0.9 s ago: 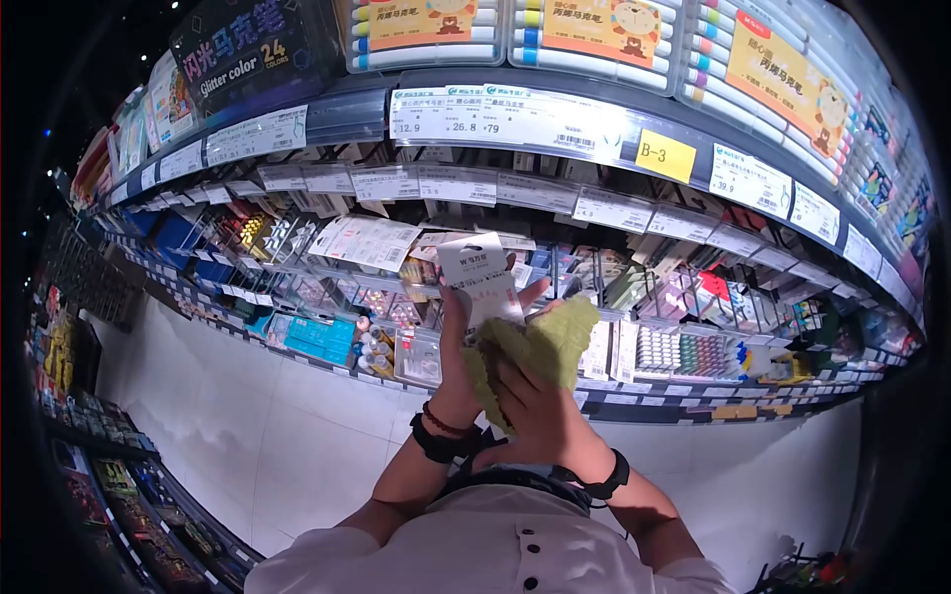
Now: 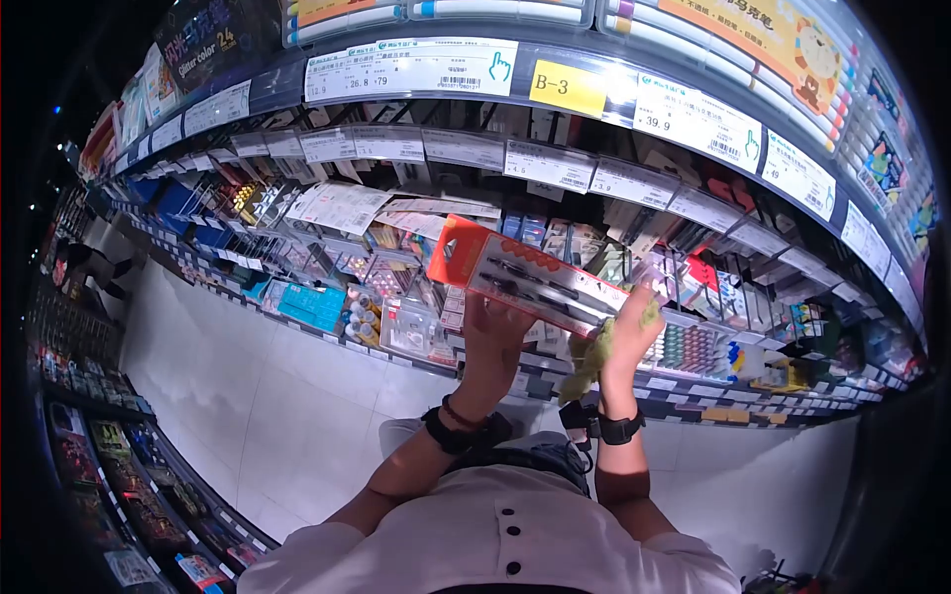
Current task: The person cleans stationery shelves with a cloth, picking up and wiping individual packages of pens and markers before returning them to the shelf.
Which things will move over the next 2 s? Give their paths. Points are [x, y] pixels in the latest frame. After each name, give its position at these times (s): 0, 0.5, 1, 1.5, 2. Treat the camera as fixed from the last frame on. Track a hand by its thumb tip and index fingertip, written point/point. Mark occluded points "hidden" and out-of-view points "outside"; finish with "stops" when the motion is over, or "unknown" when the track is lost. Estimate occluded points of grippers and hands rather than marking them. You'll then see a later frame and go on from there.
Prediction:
green cleaning cloth: [591, 356] [610, 340] [579, 317] [603, 337] [605, 373]
orange-topped pack of black pens: [528, 279] [530, 305] [561, 282] [561, 301] [607, 269]
left hand: [501, 308]/[494, 267] [501, 294]/[551, 274] [496, 302]/[569, 273] [512, 237]/[563, 223] [589, 184]/[604, 190]
right hand: [638, 280]/[616, 311] [668, 320]/[629, 305] [570, 398]/[560, 371] [620, 372]/[620, 346] [622, 317]/[614, 321]

